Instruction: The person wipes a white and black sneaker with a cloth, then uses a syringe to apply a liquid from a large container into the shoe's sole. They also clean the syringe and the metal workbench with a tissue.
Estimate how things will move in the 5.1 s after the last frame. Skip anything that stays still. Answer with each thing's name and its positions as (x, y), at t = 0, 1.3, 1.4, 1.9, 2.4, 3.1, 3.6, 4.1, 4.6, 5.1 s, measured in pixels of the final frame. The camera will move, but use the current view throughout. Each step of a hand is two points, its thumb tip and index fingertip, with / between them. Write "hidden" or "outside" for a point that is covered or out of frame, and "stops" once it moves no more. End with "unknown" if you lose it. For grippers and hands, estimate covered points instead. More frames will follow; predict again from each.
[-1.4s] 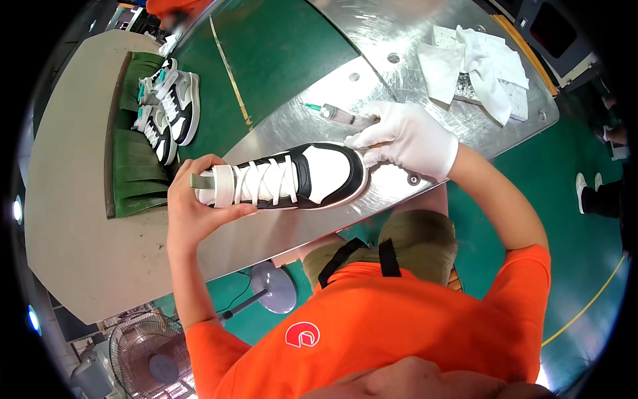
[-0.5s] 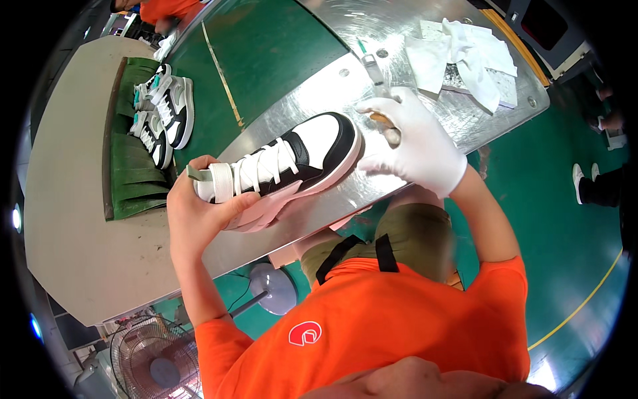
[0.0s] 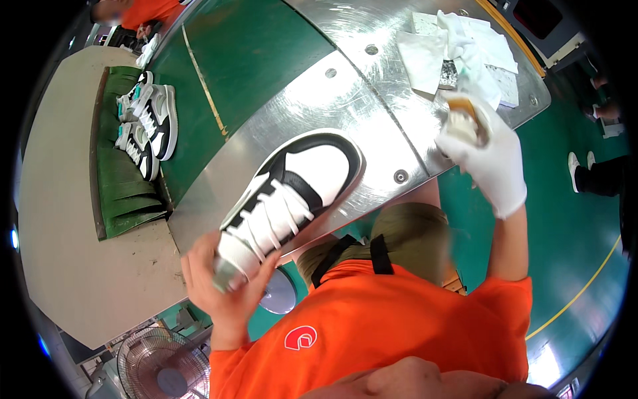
white and black high-top sneaker: (284, 199) (285, 196) (285, 195) (286, 198) (300, 200) (289, 209) (289, 205) (290, 201) (280, 188) (282, 179)
clear plastic syringe: (442, 103) (387, 176) (386, 177) (401, 184) (398, 86) (351, 99) (320, 107) (326, 98) (341, 107) (332, 114)
small tan pad with white cloth wad: (463, 116) (424, 213) (422, 218) (434, 226) (412, 122) hidden hidden hidden (372, 145) (370, 143)
left hand: (271, 253)/(218, 235) (272, 248)/(216, 227) (271, 247)/(217, 225) (262, 248)/(213, 225) (285, 253)/(231, 237) (270, 251)/(227, 243) (271, 246)/(224, 228) (268, 240)/(226, 220) (251, 216)/(214, 185) (244, 197)/(219, 157)
right hand: (443, 141)/(450, 102) (420, 255)/(393, 210) (413, 260)/(393, 213) (416, 254)/(405, 208) (395, 148)/(394, 102) (354, 137)/(358, 138) (335, 138)/(346, 138) (336, 125)/(341, 127) (367, 188)/(344, 138) (365, 186)/(340, 141)

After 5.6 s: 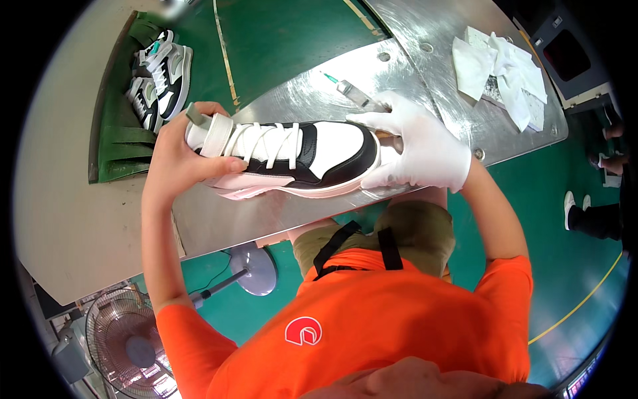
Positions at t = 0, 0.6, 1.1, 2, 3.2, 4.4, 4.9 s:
white and black high-top sneaker: (282, 158) (263, 129) (300, 155) (315, 155) (307, 155) (287, 129) (223, 55)
clear plastic syringe: (355, 95) (363, 96) (371, 97) (359, 90) (380, 131) (441, 83) hidden
small tan pad with white cloth wad: (388, 141) (449, 111) (359, 152) hidden hidden (422, 136) (470, 148)
left hand: (239, 164)/(222, 121) (218, 136)/(198, 124) (237, 164)/(246, 166) (262, 171)/(248, 162) (253, 166)/(245, 155) (231, 122)/(233, 116) (207, 32)/(188, 26)
right hand: (373, 179)/(352, 122) (425, 130)/(427, 84) (350, 149)/(336, 127) (353, 136)/(331, 117) (367, 185)/(354, 171) (385, 157)/(399, 118) (451, 164)/(455, 146)

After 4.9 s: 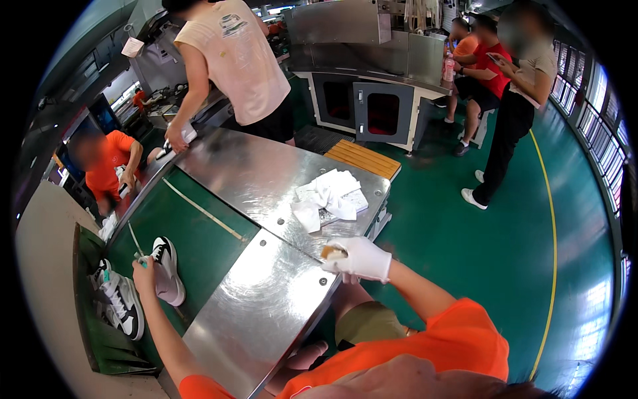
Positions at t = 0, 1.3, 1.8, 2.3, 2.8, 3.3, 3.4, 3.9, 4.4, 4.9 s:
clear plastic syringe: hidden (353, 228) (323, 235) (352, 205) (365, 215) (352, 218) (344, 217) (317, 231) (320, 229) (345, 324)
small tan pad with white cloth wad: (331, 253) (362, 250) (366, 246) (370, 242) (375, 238) (371, 243) (357, 242) (324, 247) (318, 248) (340, 344)
left hand: (149, 253)/(134, 247) (311, 237)/(297, 251) (328, 265)/(316, 264) (321, 250)/(318, 248) (289, 211)/(285, 206) (291, 223)/(283, 207) (287, 230)/(281, 217) (275, 259)/(275, 248) (288, 269)/(286, 255) (302, 331)/(287, 300)
right hand: (325, 269)/(326, 259) (346, 259)/(353, 248) (335, 259)/(334, 255) (354, 229)/(354, 228) (360, 247)/(359, 234) (356, 254)/(354, 222) (345, 255)/(345, 209) (313, 257)/(307, 242) (309, 253)/(305, 241) (330, 349)/(329, 334)

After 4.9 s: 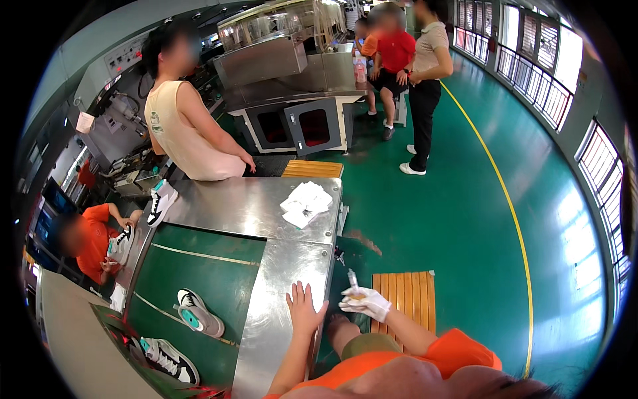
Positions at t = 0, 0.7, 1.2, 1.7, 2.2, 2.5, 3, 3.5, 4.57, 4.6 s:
clear plastic syringe: (353, 281) (419, 293) (423, 298) (429, 294) (416, 306) (419, 319) (456, 317) (445, 313) (438, 254) (437, 254)
small tan pad with white cloth wad: (356, 296) hidden hidden (427, 305) (419, 314) hidden hidden hidden (434, 279) (433, 281)
large white plastic container: hidden hidden hidden hidden (311, 382) (332, 381) (316, 329) (279, 299) (271, 289) (271, 289)
left hand: (326, 303)/(306, 285) (328, 327)/(326, 319) (327, 386)/(323, 386) (295, 373)/(286, 372) (311, 379)/(301, 379) (330, 383)/(316, 381) (304, 345)/(268, 334) (267, 305)/(239, 293) (442, 337)/(440, 336) (444, 338)/(443, 338)
right hand: (351, 302)/(345, 294) (413, 307)/(412, 299) (422, 310)/(419, 298) (424, 310)/(423, 304) (420, 312)/(416, 305) (425, 329)/(423, 319) (458, 321)/(454, 321) (441, 323)/(438, 327) (426, 284)/(420, 270) (425, 285)/(419, 271)

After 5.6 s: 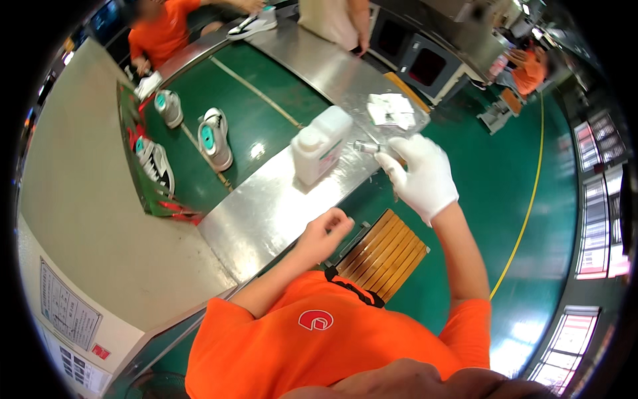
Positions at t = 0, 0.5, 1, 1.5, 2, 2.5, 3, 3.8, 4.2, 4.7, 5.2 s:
clear plastic syringe: (369, 148) (327, 127) (355, 135) (389, 146) (430, 162) (533, 250) (545, 280) (543, 287) (544, 288) (547, 312) (545, 311)
small tan pad with white cloth wad: hidden hidden hidden hidden hidden (515, 270) (527, 296) (526, 300) (528, 302) (536, 332) (535, 330)
large white plastic container: (320, 146) (314, 146) (315, 157) (335, 147) (396, 57) (558, 117) (576, 176) (581, 184) (584, 186) (598, 228) (597, 223)
left hand: (351, 225)/(347, 224) (315, 175)/(288, 150) (290, 158)/(311, 176) (309, 145)/(326, 145) (383, 70)/(383, 60) (564, 135)/(550, 103) (582, 193)/(574, 168) (588, 204)/(578, 177) (585, 202)/(580, 188) (603, 256)/(606, 208) (603, 254)/(606, 199)
right hand: (383, 158)/(395, 159) (345, 121)/(327, 125) (322, 137)/(329, 130) (370, 167)/(356, 153) (426, 191)/(446, 182) (506, 266)/(546, 264) (527, 293)/(542, 298) (524, 298)/(536, 304) (524, 303)/(543, 305) (528, 326)/(538, 337) (528, 327)/(521, 348)

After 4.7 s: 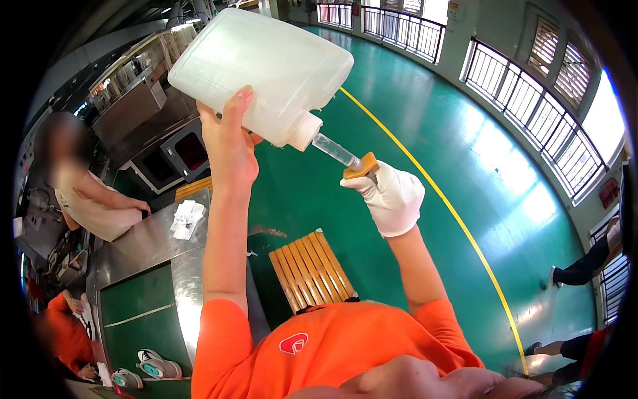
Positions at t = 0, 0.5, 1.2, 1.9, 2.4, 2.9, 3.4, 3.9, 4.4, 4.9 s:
clear plastic syringe: (336, 152) (329, 156) (326, 218) (337, 239) (343, 251) (347, 245) (323, 249) (311, 261) stops
small tan pad with white cloth wad: (360, 167) (353, 170) (339, 232) hidden hidden hidden (337, 263) (321, 270) (316, 265) (320, 269)
large white plastic container: (261, 76) (252, 82) (279, 146) (314, 257) (270, 256) (266, 270) (274, 313) (309, 360) (297, 368) (284, 368)
left hand: (243, 91)/(227, 75) (232, 97)/(211, 81) (259, 158)/(261, 147) (297, 249)/(308, 252) (267, 248)/(278, 246) (269, 253)/(280, 250) (268, 329)/(270, 317) (304, 369)/(307, 358) (297, 378)/(298, 364) (281, 373)/(279, 366)
right hand: (344, 180)/(370, 163) (340, 182)/(374, 190) (329, 245)/(348, 213) (339, 298)/(343, 304) (349, 269)/(350, 267) (353, 264)/(350, 259) (335, 255)/(333, 259) (317, 263)/(316, 268) (315, 258)/(311, 264) (317, 263)/(315, 271)

